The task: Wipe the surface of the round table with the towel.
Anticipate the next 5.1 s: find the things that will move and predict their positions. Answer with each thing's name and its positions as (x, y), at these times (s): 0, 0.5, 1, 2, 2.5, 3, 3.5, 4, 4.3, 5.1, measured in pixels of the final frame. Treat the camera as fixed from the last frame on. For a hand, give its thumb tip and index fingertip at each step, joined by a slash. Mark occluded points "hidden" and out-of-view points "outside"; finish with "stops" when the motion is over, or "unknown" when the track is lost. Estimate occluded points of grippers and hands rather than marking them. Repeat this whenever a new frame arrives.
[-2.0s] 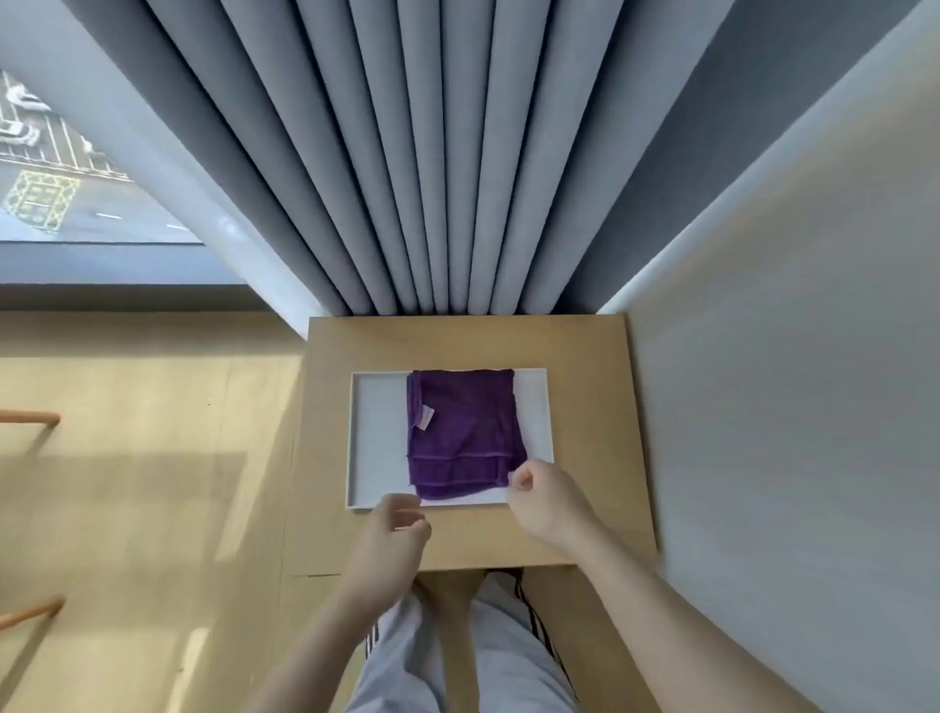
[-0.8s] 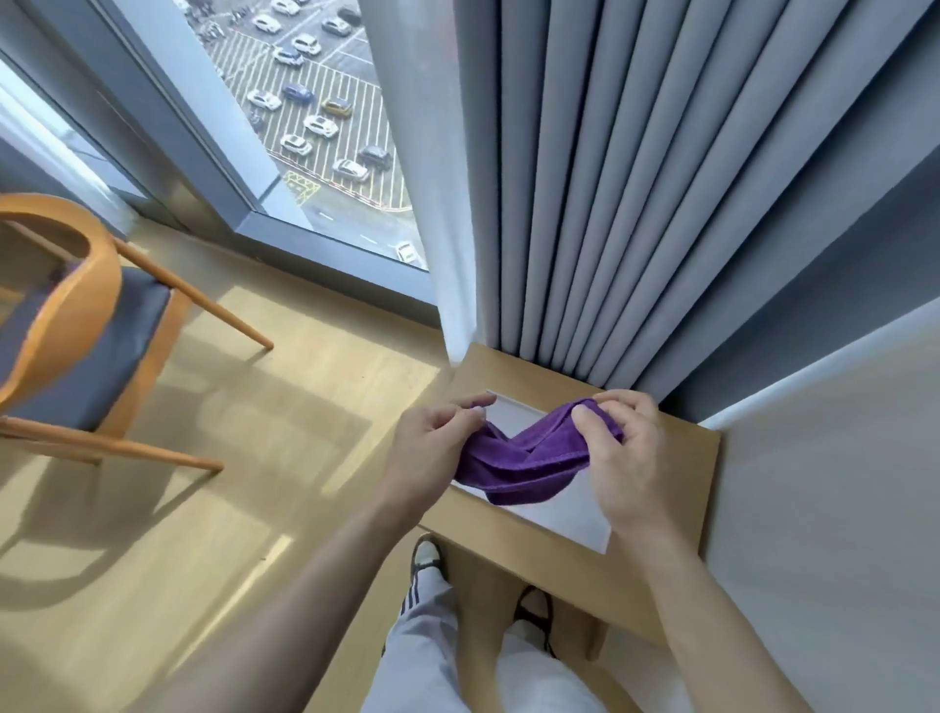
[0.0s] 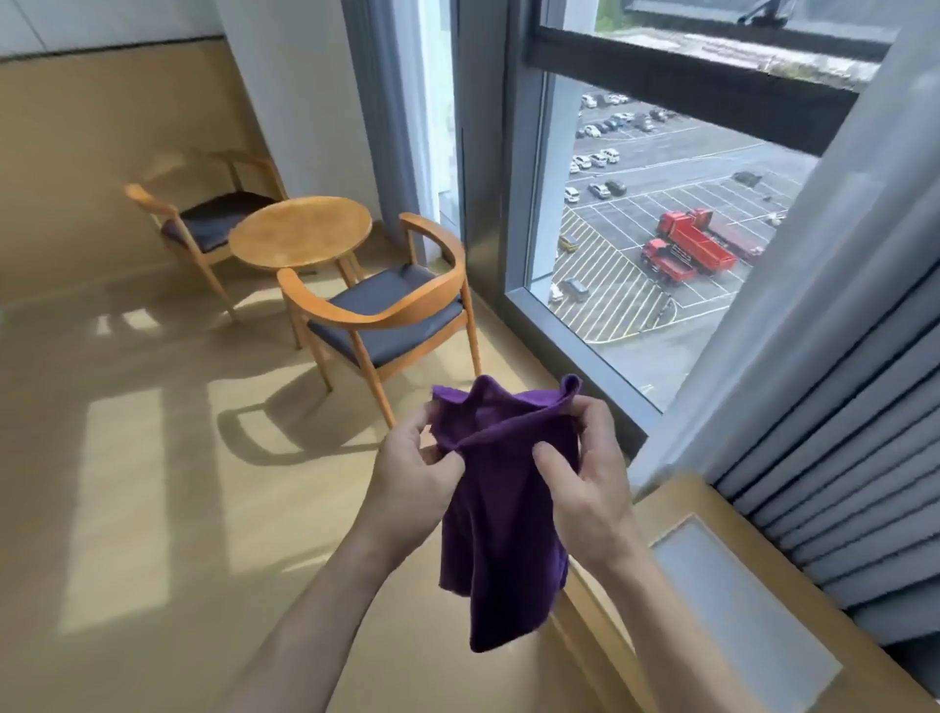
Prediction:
purple towel: (504, 507) (237, 461) (164, 325) (130, 218) (145, 181) (207, 181) (265, 179) (294, 211) (302, 213) (310, 207)
left hand: (467, 451)/(484, 411) (205, 423)/(199, 404) (135, 308)/(125, 294) (107, 219)/(112, 197) (126, 181)/(132, 167) (196, 178)/(203, 175) (258, 175)/(264, 173) (277, 208)/(288, 202) (282, 214)/(293, 207) (281, 214)/(292, 208)
right hand: (541, 441)/(542, 412) (293, 404)/(270, 386) (172, 300)/(184, 283) (156, 203)/(143, 193) (168, 171)/(156, 165) (224, 175)/(225, 172) (278, 176)/(283, 173) (288, 209)/(303, 206) (298, 208)/(311, 205) (298, 204)/(307, 200)

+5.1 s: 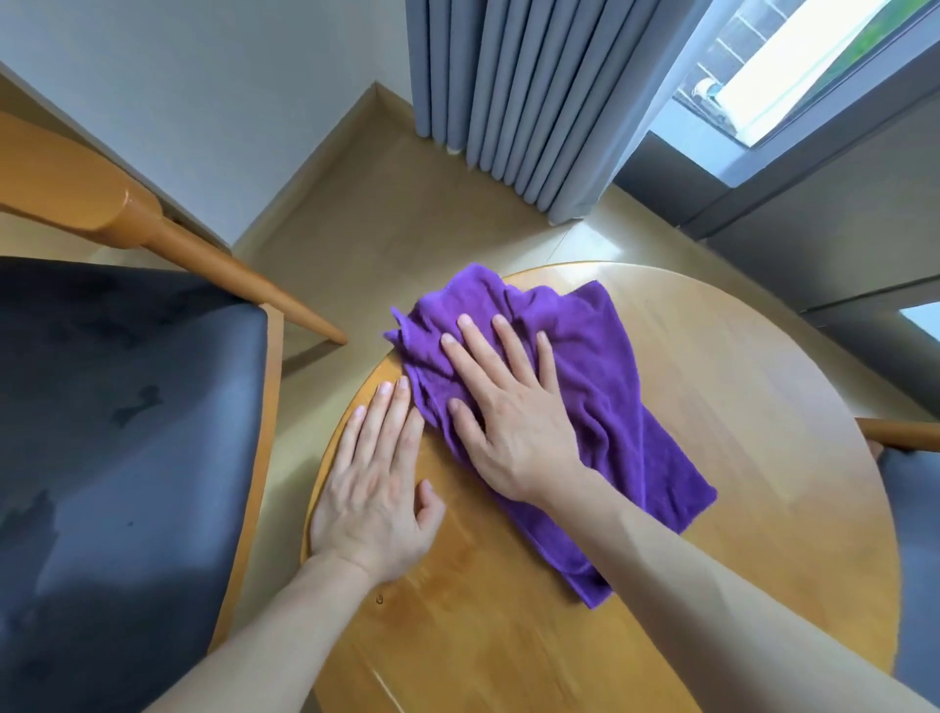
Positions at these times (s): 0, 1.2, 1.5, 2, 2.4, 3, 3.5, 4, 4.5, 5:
purple towel: (549, 412) (617, 408) (668, 417) (653, 429) (632, 393) (658, 395) (674, 402) (723, 444) (704, 455) (678, 420)
left hand: (421, 484)/(411, 401) (501, 415)/(485, 349) (503, 412)/(491, 344) (507, 414)/(494, 347) (504, 417)/(491, 347) (500, 416)/(514, 336) (563, 399)/(570, 316) (563, 396)/(567, 315) (563, 392)/(565, 318) (561, 397)/(558, 326)
right hand: (457, 397)/(454, 336) (536, 386)/(532, 327) (603, 357)/(618, 301) (592, 421)/(581, 360) (549, 351)/(555, 292) (570, 348)/(588, 284) (618, 341)/(650, 281) (664, 406)/(690, 344) (633, 438)/(644, 371) (607, 373)/(619, 314)

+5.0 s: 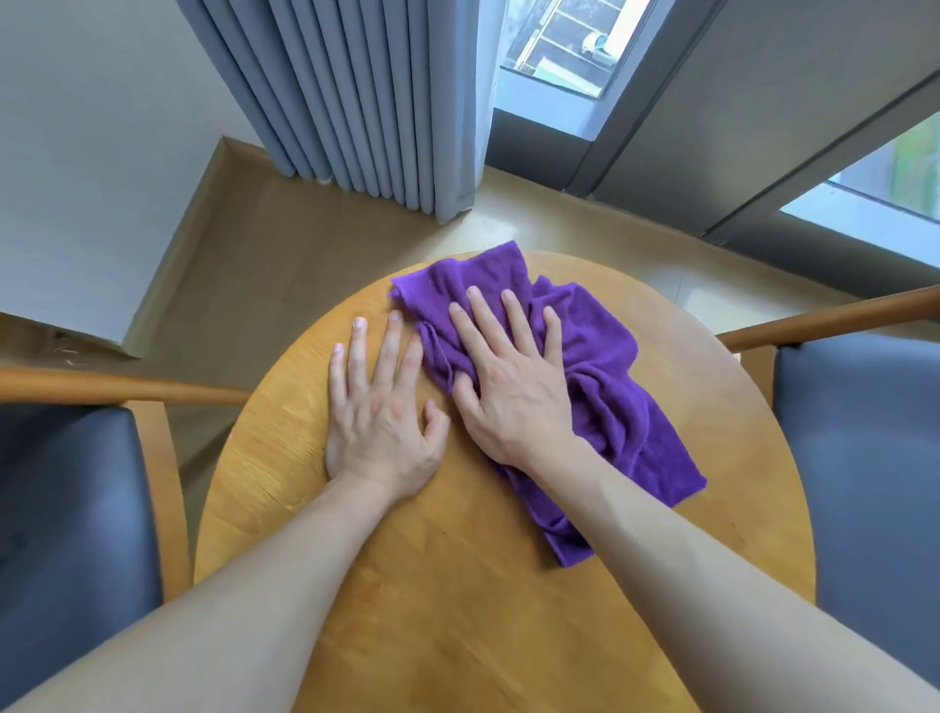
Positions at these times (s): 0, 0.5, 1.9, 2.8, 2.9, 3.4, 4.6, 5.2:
purple towel: (545, 394) (570, 386) (589, 427) (647, 437) (633, 417) (649, 454) (643, 462) (677, 501)
left hand: (430, 406)/(411, 337) (430, 405)/(413, 325) (493, 411)/(463, 306) (508, 399)/(503, 322) stops
right hand: (464, 370)/(463, 308) (496, 323)/(506, 271) (526, 403)/(529, 340) (605, 373)/(624, 321) (591, 346)/(617, 296) (603, 390)/(632, 338) (598, 423)/(615, 358) (615, 461)/(647, 401)

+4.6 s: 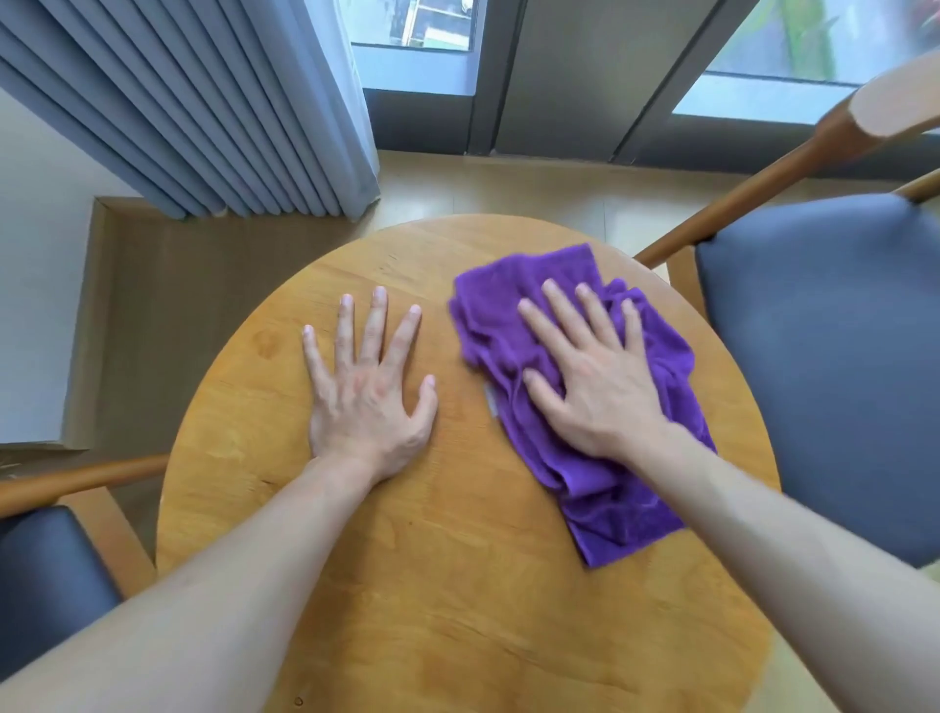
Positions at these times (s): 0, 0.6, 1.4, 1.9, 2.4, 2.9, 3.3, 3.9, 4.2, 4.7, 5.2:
purple towel: (583, 394) (624, 421) (632, 382) (663, 431) (621, 463) (602, 438) (633, 399) (625, 399) (607, 452) (637, 455) (666, 445)
left hand: (429, 373)/(409, 301) (430, 378)/(408, 305) (491, 347)/(486, 280) (494, 347)/(487, 281) (493, 350)/(488, 282) (492, 350)/(489, 282) (490, 347)/(485, 281) (491, 350)/(488, 283) (491, 351)/(488, 283) (518, 364)/(526, 296) (567, 396)/(574, 321)
right hand: (530, 371)/(530, 303) (557, 402)/(573, 335) (576, 325)/(598, 268) (606, 376)/(634, 319) (553, 440)/(576, 371) (537, 408)/(556, 342) (591, 341)/(628, 286) (584, 344)/(625, 289) (546, 436)/(572, 366) (578, 427)/(607, 363) (619, 389)/(654, 335)

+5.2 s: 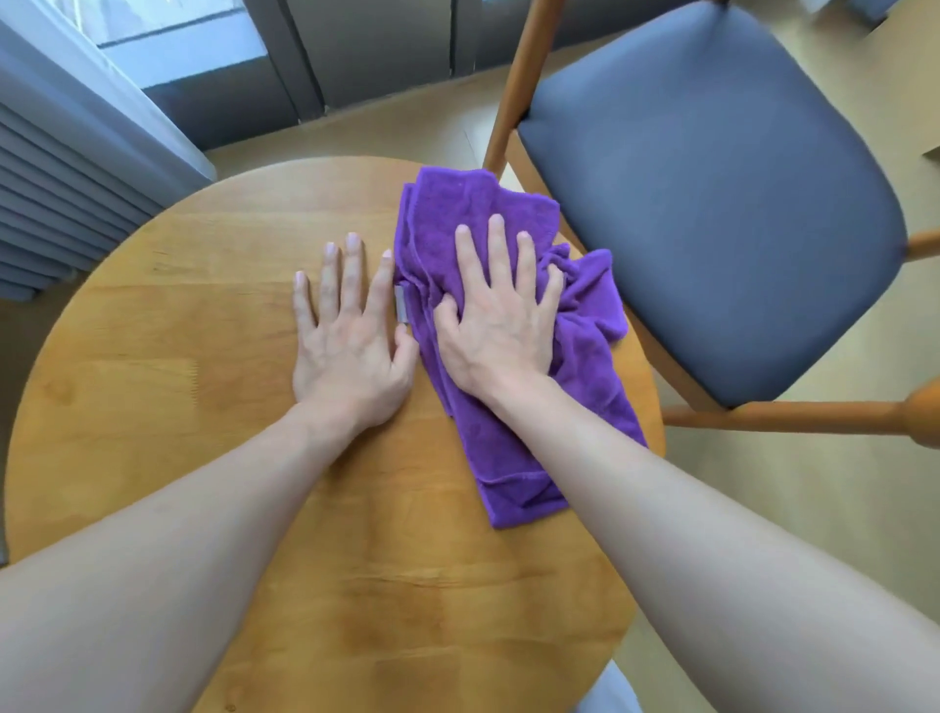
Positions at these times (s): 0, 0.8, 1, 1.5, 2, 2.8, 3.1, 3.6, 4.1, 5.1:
purple towel: (519, 338) (551, 400) (581, 389) (562, 415) (554, 433) (581, 402) (549, 472) (550, 483) (582, 457) (592, 488)
left hand: (401, 329)/(381, 250) (403, 318)/(386, 251) (402, 315)/(384, 248) (404, 320)/(386, 253) (403, 318)/(384, 252) (404, 328)/(390, 260) (432, 418)/(419, 340) (434, 437)/(420, 360) (431, 432)/(418, 360) (431, 430)/(416, 358)
right hand: (452, 301)/(470, 234) (497, 397)/(496, 326) (535, 340)/(553, 277) (506, 409)/(510, 334) (468, 446)/(483, 359) (522, 365)/(546, 298) (479, 469)/(486, 391) (479, 456)/(508, 380) (520, 418)/(550, 355) (554, 470)/(570, 395)

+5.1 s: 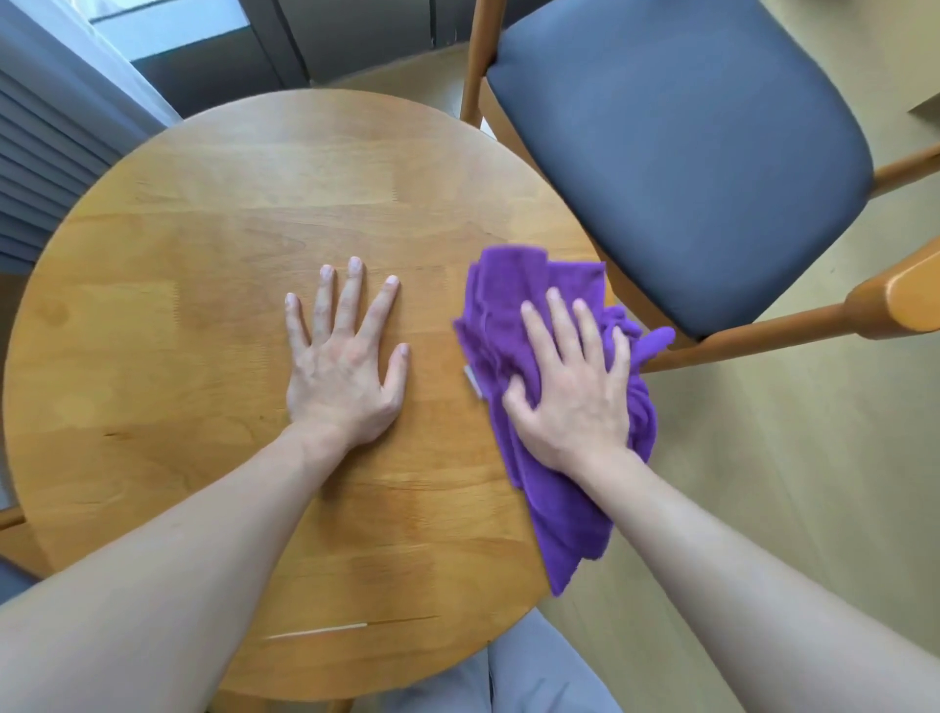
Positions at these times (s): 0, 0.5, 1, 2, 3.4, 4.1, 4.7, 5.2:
purple towel: (555, 397) (536, 436) (523, 442) (494, 423) (499, 477) (513, 475) (501, 504) (467, 542)
left hand: (400, 344)/(384, 276) (399, 346)/(383, 278) (398, 347)/(384, 277) (392, 497)/(312, 390) (378, 521)/(332, 472) (383, 522)/(325, 468) (413, 603)/(296, 511) (386, 602)/(294, 512)
right hand: (518, 382)/(533, 310) (501, 443)/(499, 365) (473, 463)/(454, 388) (407, 431)/(402, 363) (471, 514)/(411, 474) (514, 512)/(456, 467) (491, 546)/(447, 498) (517, 623)/(411, 572)

